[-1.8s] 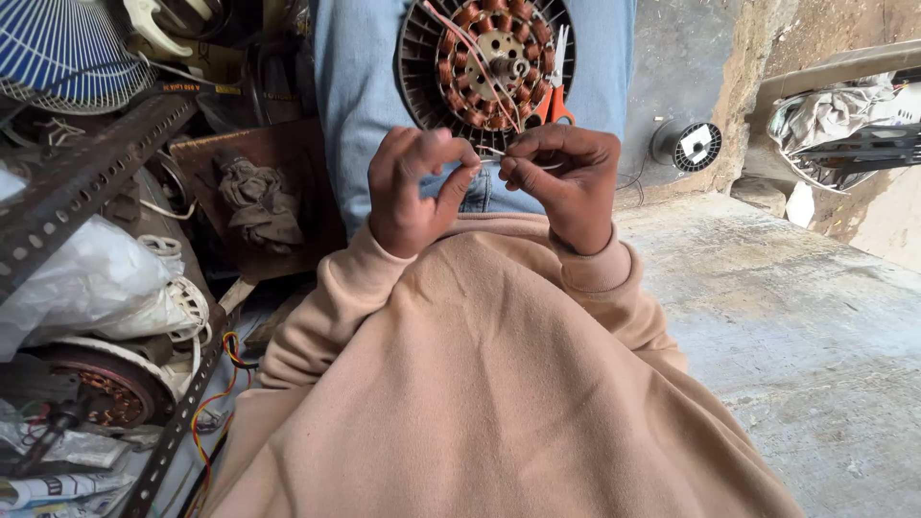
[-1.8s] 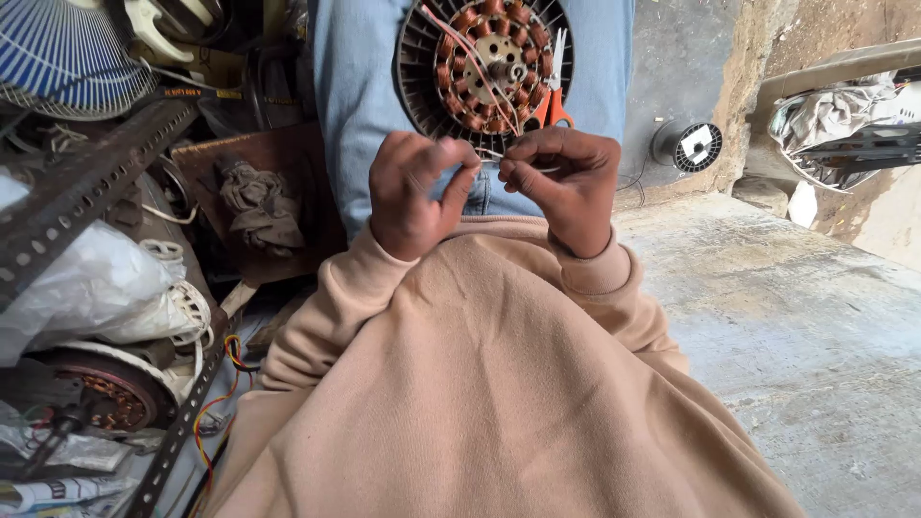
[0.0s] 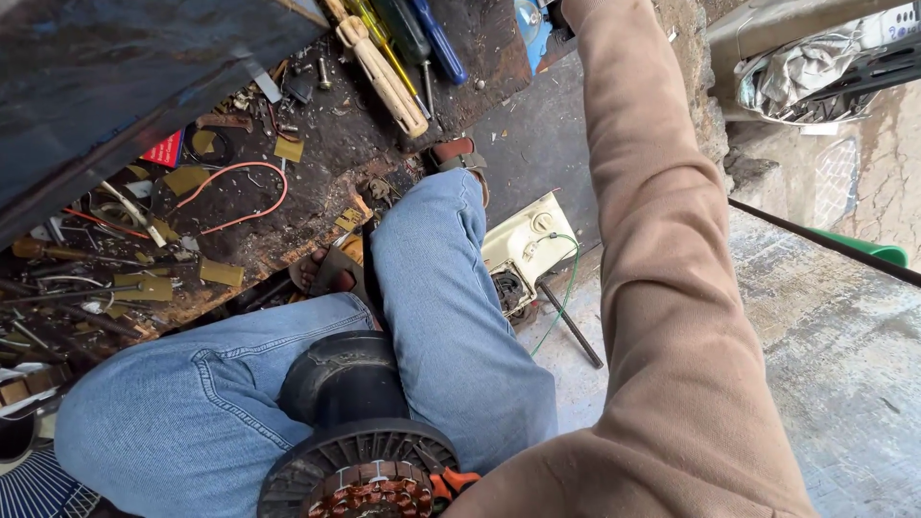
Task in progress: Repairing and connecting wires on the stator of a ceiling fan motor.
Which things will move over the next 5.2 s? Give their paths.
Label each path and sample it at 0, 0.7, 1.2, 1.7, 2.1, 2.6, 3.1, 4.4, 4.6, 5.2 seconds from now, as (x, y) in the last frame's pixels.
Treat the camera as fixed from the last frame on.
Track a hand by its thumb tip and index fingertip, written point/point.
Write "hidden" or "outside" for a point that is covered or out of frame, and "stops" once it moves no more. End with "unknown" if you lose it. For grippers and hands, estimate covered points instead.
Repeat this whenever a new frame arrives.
orange-handled scissors: (449, 483) (449, 483) (449, 483) (449, 483) (449, 483) (449, 483) (449, 483) outside outside outside

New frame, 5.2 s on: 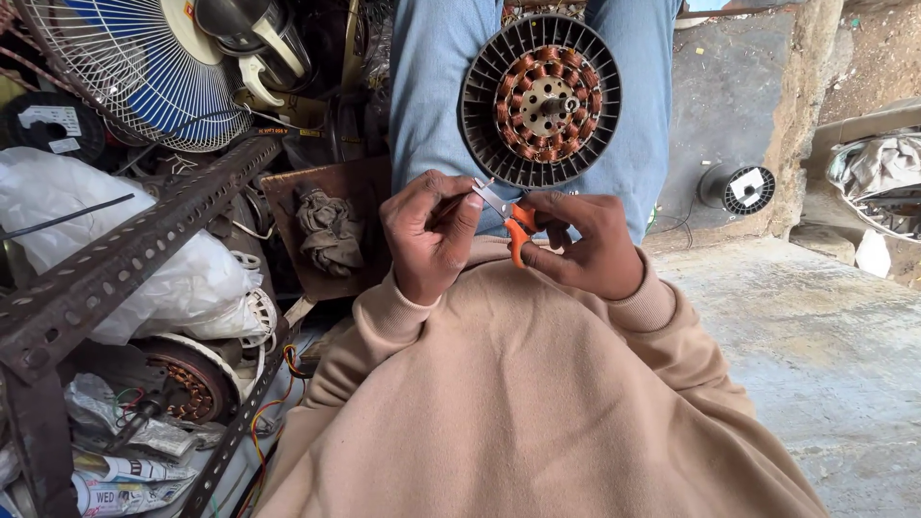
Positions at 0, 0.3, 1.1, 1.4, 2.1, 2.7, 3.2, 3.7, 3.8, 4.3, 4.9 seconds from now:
orange-handled scissors: (509, 214) (510, 214) (509, 216) (575, 215) (480, 228) (424, 159) (398, 164) (416, 193) (424, 204) (436, 205) (449, 214)
pair of pink and white wires: (469, 194) (472, 200) (468, 198) (452, 221) (435, 252) (368, 232) (345, 190) (362, 250) (383, 256) (408, 255) (412, 259)
left hand: (477, 190)/(473, 187) (481, 196)/(476, 193) (480, 201)/(480, 193) (450, 216)/(451, 211) (439, 202)/(447, 203) (353, 187)/(361, 181) (330, 180)/(344, 171) (345, 169)/(350, 172) (377, 179)/(380, 179) (399, 186)/(413, 181) (402, 192)/(417, 191)
right hand: (518, 248)/(522, 199) (514, 241)/(520, 197) (522, 256)/(518, 207) (645, 202)/(607, 183) (499, 264)/(485, 217) (445, 186)/(440, 142) (427, 196)/(409, 137) (444, 215)/(433, 171) (448, 232)/(439, 185) (454, 236)/(450, 196) (469, 253)/(458, 208)

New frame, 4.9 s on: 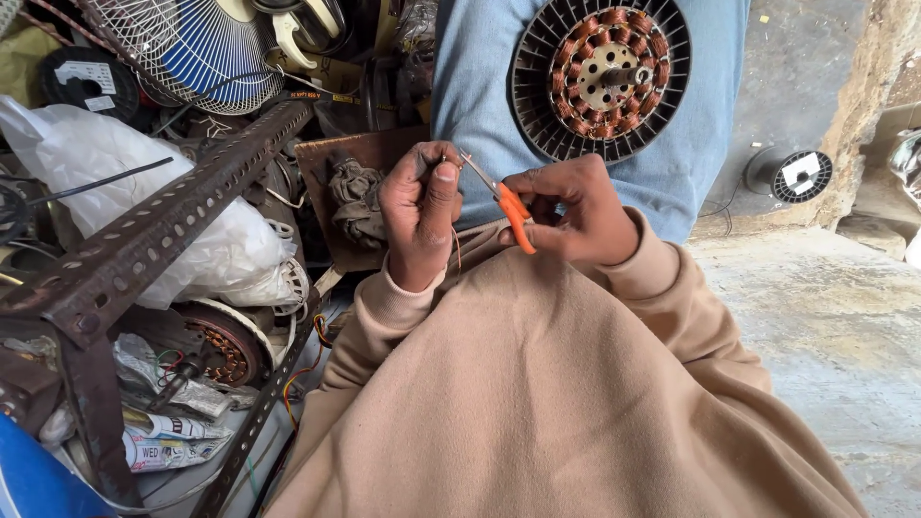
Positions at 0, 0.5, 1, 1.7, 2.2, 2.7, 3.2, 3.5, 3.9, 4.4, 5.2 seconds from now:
orange-handled scissors: (499, 193) (617, 135) (706, 92) (713, 40) (695, 56) (629, 107) (620, 97) (620, 97) (620, 97) (656, 106) (691, 113)
pair of pink and white wires: (456, 237) (442, 244) (482, 226) (529, 143) (543, 126) (483, 149) (479, 140) (452, 152) (386, 135) (485, 133) (458, 184)
left hand: (447, 167)/(461, 166) (410, 191)/(421, 188) (485, 159)/(490, 169) (555, 137)/(547, 154) (522, 114)/(539, 137) (366, 69)/(401, 112) (352, 88)/(390, 121) (314, 119)/(354, 146) (339, 98)/(364, 101) (482, 128)/(476, 149) (443, 125)/(431, 137)
right hand: (510, 236)/(502, 188) (826, 94)/(818, 64) (686, 130)/(708, 103) (689, 71)/(708, 55) (669, 99)/(687, 62) (623, 129)/(635, 98) (561, 144)/(565, 126) (487, 173)/(497, 197) (451, 134)/(472, 135) (508, 123)/(526, 117) (641, 133)/(701, 65)

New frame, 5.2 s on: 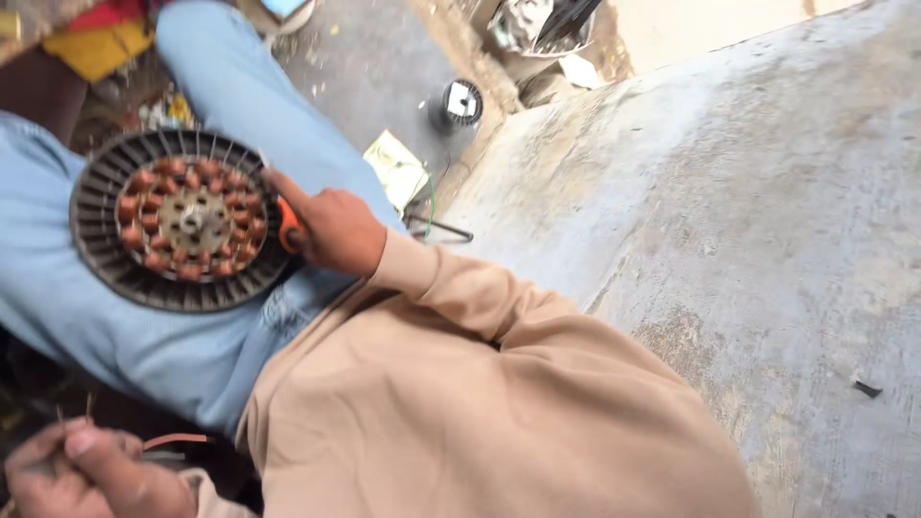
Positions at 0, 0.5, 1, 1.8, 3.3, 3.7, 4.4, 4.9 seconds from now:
orange-handled scissors: (285, 216) (307, 118) (190, 293) outside outside outside outside (264, 166)
pair of pink and white wires: (161, 442) (146, 459) (128, 480) outside outside outside outside (67, 498)
right hand: (288, 234)/(267, 162) (316, 154)/(356, 58) (239, 331)/(186, 276) (132, 471)/(67, 476) (119, 473)/(66, 478) (106, 491)/(56, 494) (105, 457)/outside (287, 175)/(285, 151)

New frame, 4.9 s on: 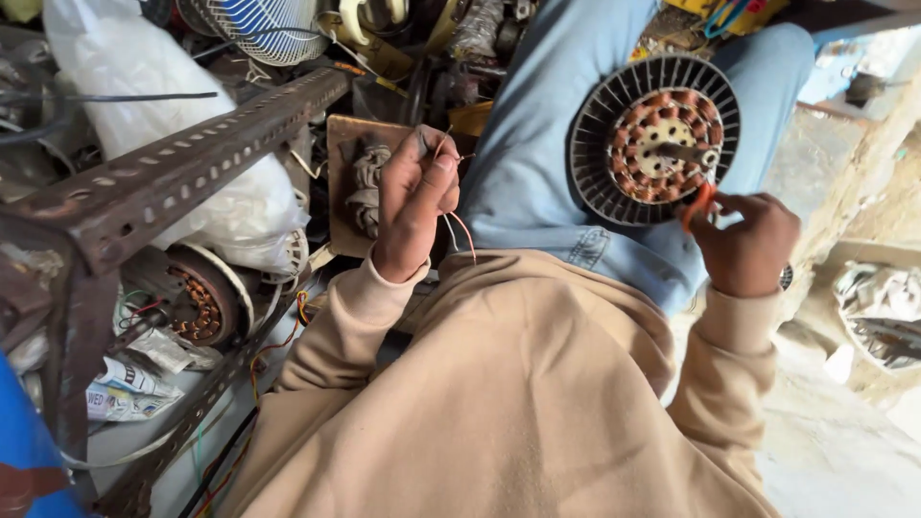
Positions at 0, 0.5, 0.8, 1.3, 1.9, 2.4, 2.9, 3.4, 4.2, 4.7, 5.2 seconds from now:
orange-handled scissors: (705, 193) (683, 185) (695, 180) (711, 176) (711, 176) (711, 176) (711, 176) (711, 176) (777, 194) (606, 255) (597, 254)
pair of pink and white wires: (455, 220) (545, 184) (560, 196) (557, 207) (532, 238) (535, 228) (545, 228) (545, 231) (524, 220) (523, 227) (515, 256)
left hand: (447, 159)/(451, 159) (556, 186)/(552, 192) (577, 193)/(569, 196) (564, 212)/(561, 208) (540, 226)/(540, 223) (537, 220)/(536, 223) (542, 223)/(540, 216) (551, 231)/(545, 226) (526, 223)/(527, 210) (551, 245)/(555, 232) (552, 247)/(540, 245)
right hand: (691, 208)/(716, 198) (663, 201)/(681, 191) (657, 207)/(670, 199) (573, 216)/(597, 210) (560, 222)/(573, 212) (549, 250)/(572, 211) (550, 231)/(574, 213) (566, 231)/(563, 232) (738, 228)/(764, 207) (591, 266)/(614, 218) (588, 270)/(604, 221)

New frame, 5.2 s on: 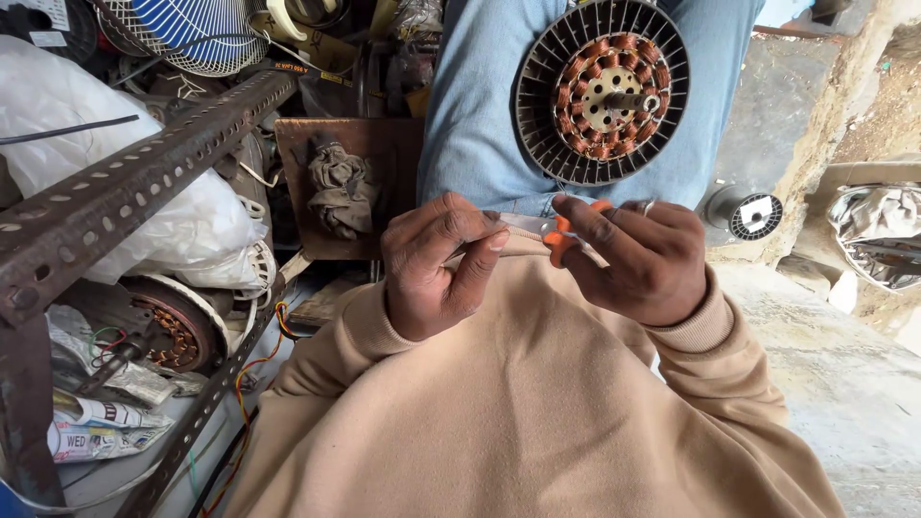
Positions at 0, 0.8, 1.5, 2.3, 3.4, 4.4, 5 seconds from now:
orange-handled scissors: (555, 230) (540, 221) (536, 220) (733, 146) (668, 162) stops
pair of pink and white wires: (468, 242) (466, 219) (434, 210) (439, 211) (588, 246) (583, 202) hidden
left hand: (505, 228)/(494, 228) (489, 217)/(483, 212) (473, 213)/(463, 199) (418, 173)/(424, 166) (627, 176)/(617, 197) (534, 96)/(529, 123) (602, 177)/(604, 124)
right hand: (552, 245)/(561, 194) (546, 241)/(554, 190) (551, 236)/(551, 192) (718, 164)/(740, 150) (701, 174)/(692, 179) (630, 222)/(620, 217) (720, 196)/(694, 203)

